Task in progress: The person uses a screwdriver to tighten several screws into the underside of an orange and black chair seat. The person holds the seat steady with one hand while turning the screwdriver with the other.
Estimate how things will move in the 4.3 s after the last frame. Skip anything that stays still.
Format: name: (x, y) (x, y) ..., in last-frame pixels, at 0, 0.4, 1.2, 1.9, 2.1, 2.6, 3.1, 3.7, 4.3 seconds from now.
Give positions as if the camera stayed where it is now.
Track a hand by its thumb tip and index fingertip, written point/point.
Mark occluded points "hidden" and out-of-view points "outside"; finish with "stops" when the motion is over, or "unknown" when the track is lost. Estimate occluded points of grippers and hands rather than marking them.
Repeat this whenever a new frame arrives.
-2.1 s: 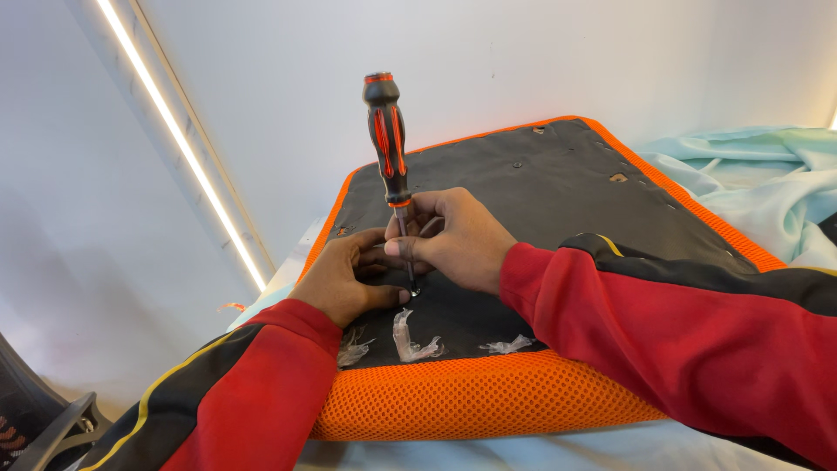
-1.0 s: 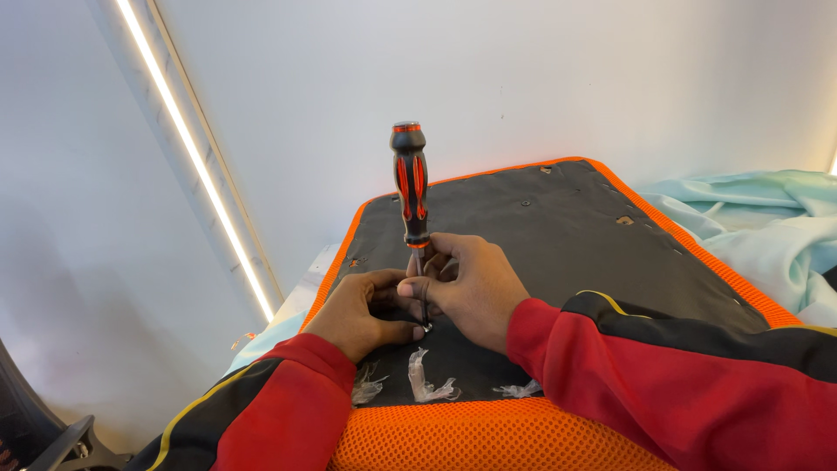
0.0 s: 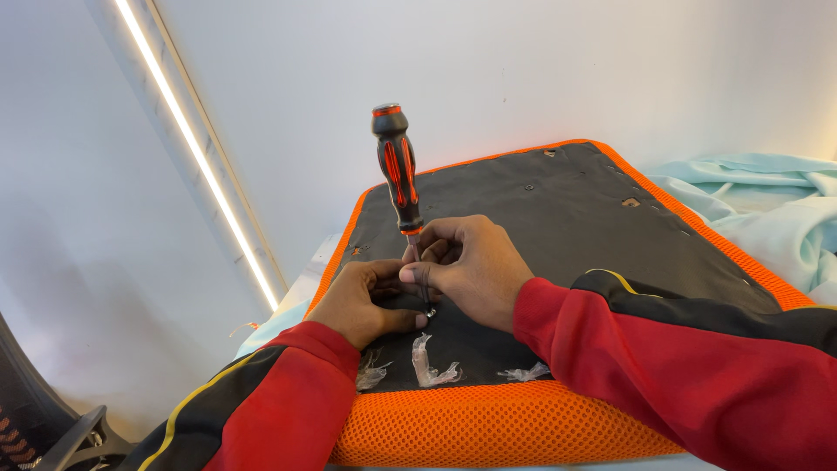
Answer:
black and orange screwdriver: (407, 208) (401, 206) (401, 206) (440, 206) (417, 206) (375, 210) (398, 202) (412, 199) (409, 199)
right hand: (411, 274)/(416, 268) (404, 270)/(406, 258) (410, 265)/(401, 257) (416, 260)/(411, 264) (404, 269)/(408, 259) (398, 273)/(404, 264) (404, 272)/(408, 271) (411, 264)/(408, 256) (420, 260)/(407, 247)

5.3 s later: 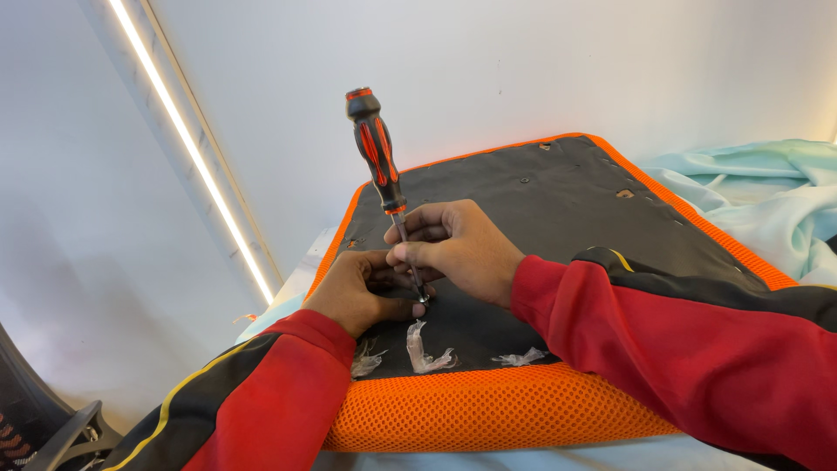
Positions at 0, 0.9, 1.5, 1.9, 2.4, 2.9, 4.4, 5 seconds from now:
black and orange screwdriver: (390, 190) (406, 182) (421, 182) (418, 181) (405, 181) (383, 191) (379, 187) (404, 181)
right hand: (403, 249)/(394, 242) (419, 243)/(401, 231) (404, 247)/(412, 241) (406, 249)/(409, 234) (403, 252)/(401, 236) (399, 257)/(399, 252) (399, 241)/(386, 235) (402, 248)/(400, 237)

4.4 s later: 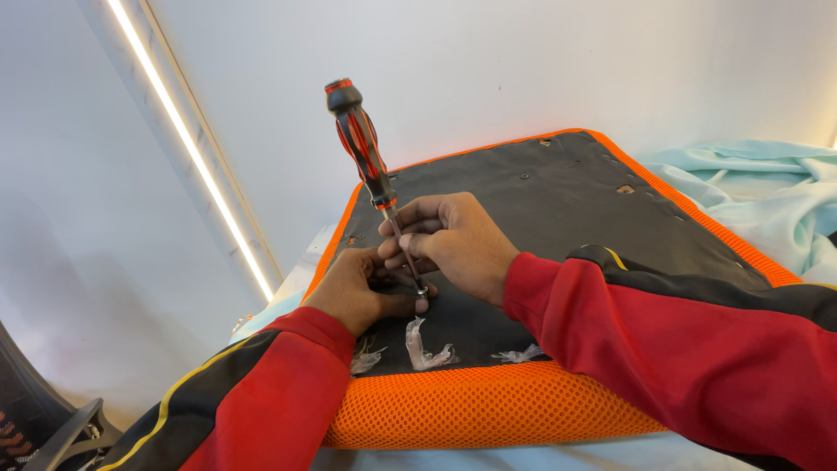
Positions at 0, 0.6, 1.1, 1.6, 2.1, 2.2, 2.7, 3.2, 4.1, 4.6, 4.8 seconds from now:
black and orange screwdriver: (378, 184) (403, 178) (407, 177) (418, 176) (407, 176) (399, 175) (397, 175) (409, 172) (393, 174) (409, 168) (418, 167)
left hand: (420, 308)/(425, 276) (422, 306)/(429, 273) (423, 308)/(427, 269) (433, 306)/(431, 278) (419, 309)/(429, 265) (416, 309)/(426, 266) (420, 307)/(429, 267) (420, 308)/(431, 262) (420, 305)/(428, 270) (421, 304)/(432, 261) (420, 305)/(428, 244)
right hand: (398, 238)/(385, 233) (401, 245)/(399, 235) (403, 248)/(403, 238) (409, 243)/(409, 220) (400, 245)/(403, 235) (402, 245)/(403, 230) (411, 237)/(400, 230) (417, 236)/(399, 224) (410, 232)/(391, 226) (404, 232)/(404, 228) (417, 226)/(406, 209)

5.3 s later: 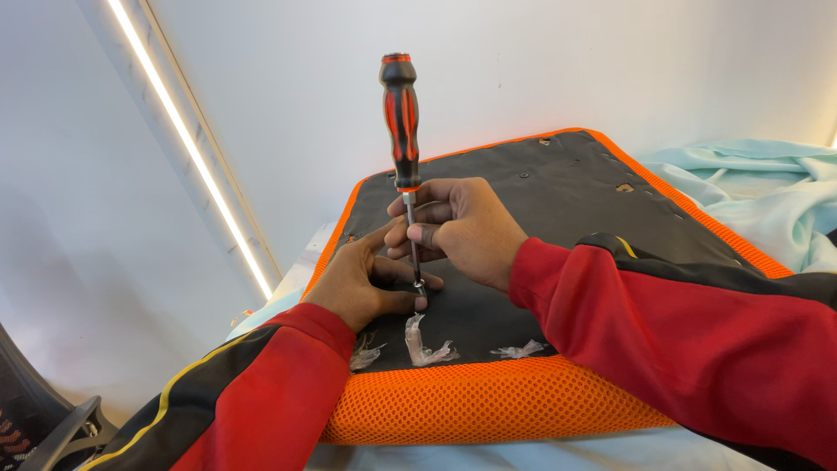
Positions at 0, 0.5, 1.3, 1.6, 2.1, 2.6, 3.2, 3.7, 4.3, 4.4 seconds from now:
black and orange screwdriver: (407, 167) (389, 172) (429, 152) (409, 164) (402, 165) (389, 172) (389, 179) (387, 169) (406, 157) (410, 157)
left hand: (418, 303)/(420, 229) (424, 303)/(421, 245) (437, 303)/(420, 239) (434, 306)/(420, 268) (425, 305)/(430, 260) (430, 307)/(420, 277) (417, 311)/(431, 270) (425, 300)/(421, 272) (411, 296)/(425, 256) (412, 290)/(430, 253)
right hand: (411, 226)/(394, 212) (407, 229)/(386, 218) (424, 215)/(411, 207) (412, 228)/(401, 218) (401, 233)/(404, 224) (396, 238)/(399, 230) (394, 242)/(395, 229) (393, 234)/(389, 231) (407, 226)/(397, 226) (402, 226)/(404, 230)

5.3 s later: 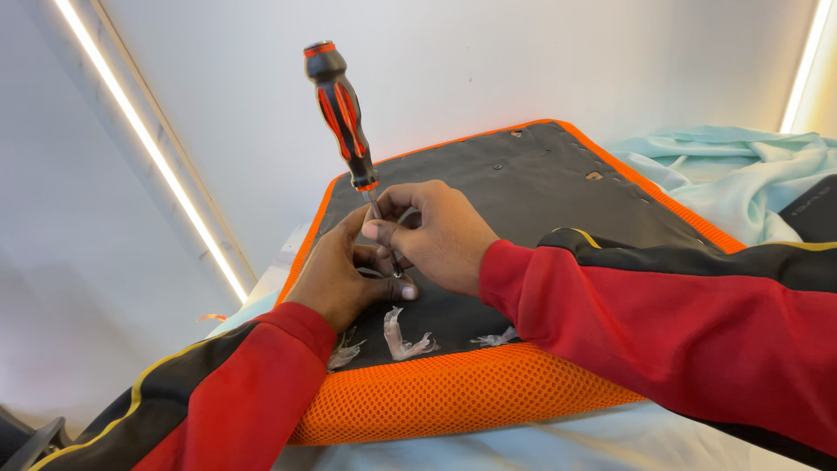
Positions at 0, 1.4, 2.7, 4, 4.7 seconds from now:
black and orange screwdriver: (360, 162) (386, 159) (340, 178) (763, 110) (753, 59)
small silver screw: (399, 276) (395, 281) (400, 274) (574, 199) (622, 162)
left hand: (410, 297)/(398, 210) (405, 301)/(382, 211) (404, 291)/(398, 236) (586, 204)/(584, 180) (631, 166)/(628, 150)
right hand: (374, 230)/(373, 232) (367, 212)/(367, 216) (373, 225)/(361, 226) (714, 159)/(705, 165) (697, 111)/(689, 118)

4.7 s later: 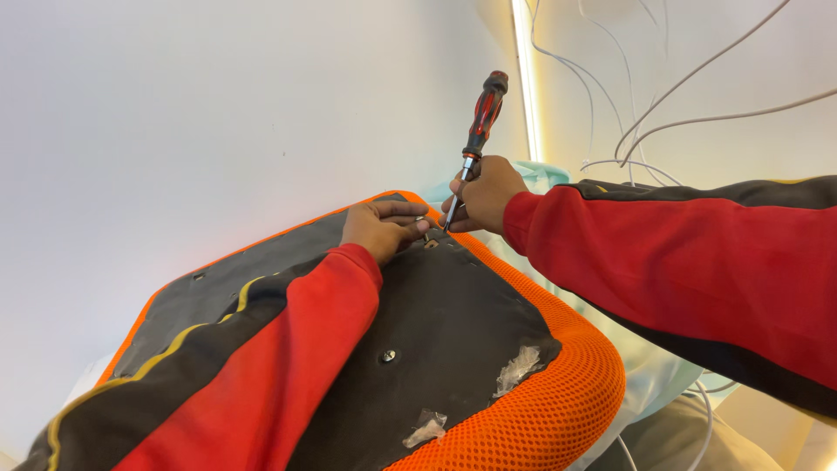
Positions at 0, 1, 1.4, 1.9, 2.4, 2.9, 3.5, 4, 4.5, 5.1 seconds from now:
black and orange screwdriver: (475, 147) (436, 135) (428, 133) (409, 142) (406, 146) (402, 145) (393, 145) (413, 137) stops
left hand: (428, 226)/(426, 214) (434, 241)/(422, 206) (434, 242)/(426, 204) (442, 238)/(424, 202) (429, 238)/(391, 182) (440, 241)/(409, 198) (429, 235)/(411, 197) (437, 243)/(425, 206) (434, 241)/(416, 201) (442, 237)/(421, 215)
right hand: (455, 182)/(454, 187) (437, 186)/(431, 173) (433, 184)/(426, 172) (418, 196)/(418, 174) (410, 189)/(407, 182) (412, 185)/(408, 173) (404, 191)/(401, 185) (417, 183)/(414, 178) (410, 192)/(425, 182) (427, 188)/(411, 176)

